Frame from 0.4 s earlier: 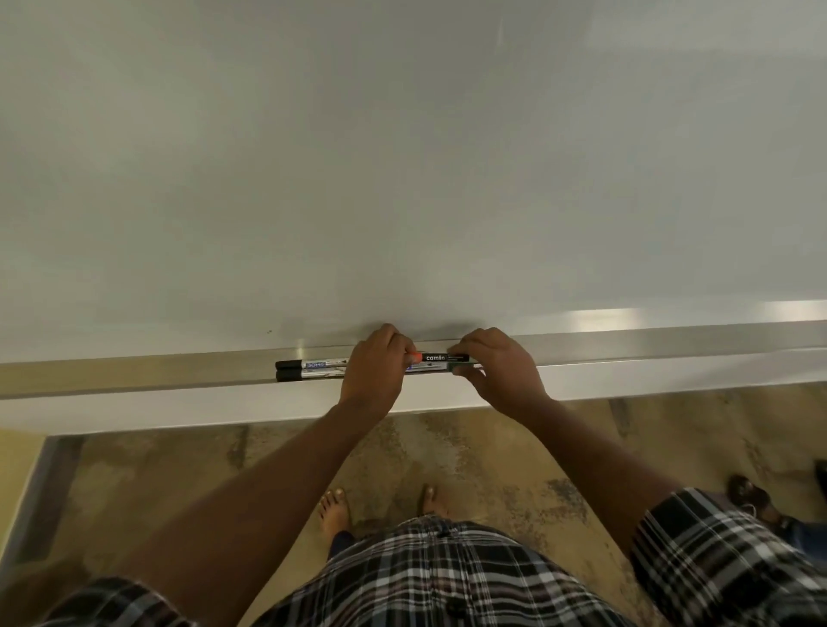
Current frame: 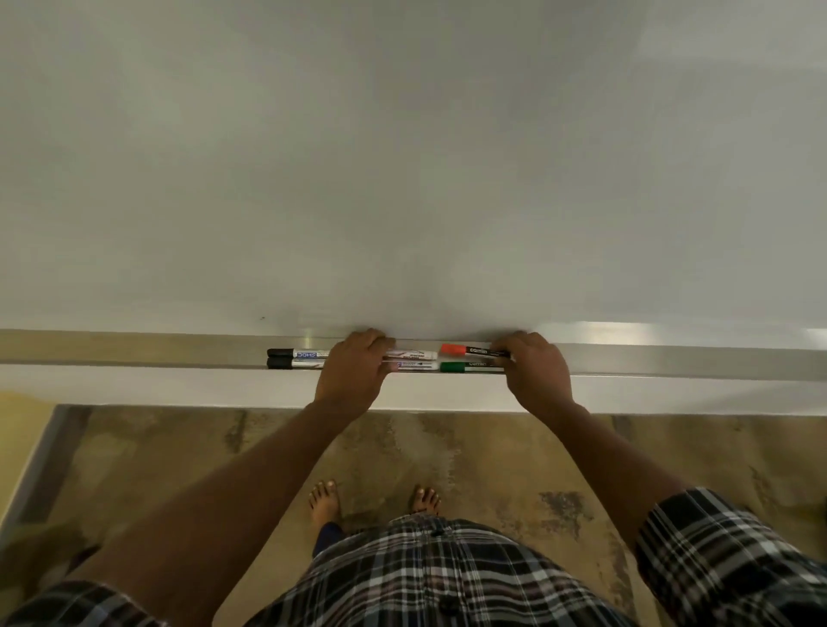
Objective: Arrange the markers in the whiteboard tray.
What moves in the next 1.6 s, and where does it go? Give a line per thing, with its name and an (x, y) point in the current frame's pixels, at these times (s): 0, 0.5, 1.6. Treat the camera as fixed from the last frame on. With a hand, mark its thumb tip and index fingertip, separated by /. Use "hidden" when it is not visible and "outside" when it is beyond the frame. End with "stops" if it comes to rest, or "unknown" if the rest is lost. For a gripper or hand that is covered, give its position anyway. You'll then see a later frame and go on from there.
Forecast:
left hand: (392, 363)/(391, 342) (377, 361)/(395, 346) (340, 369)/(346, 345)

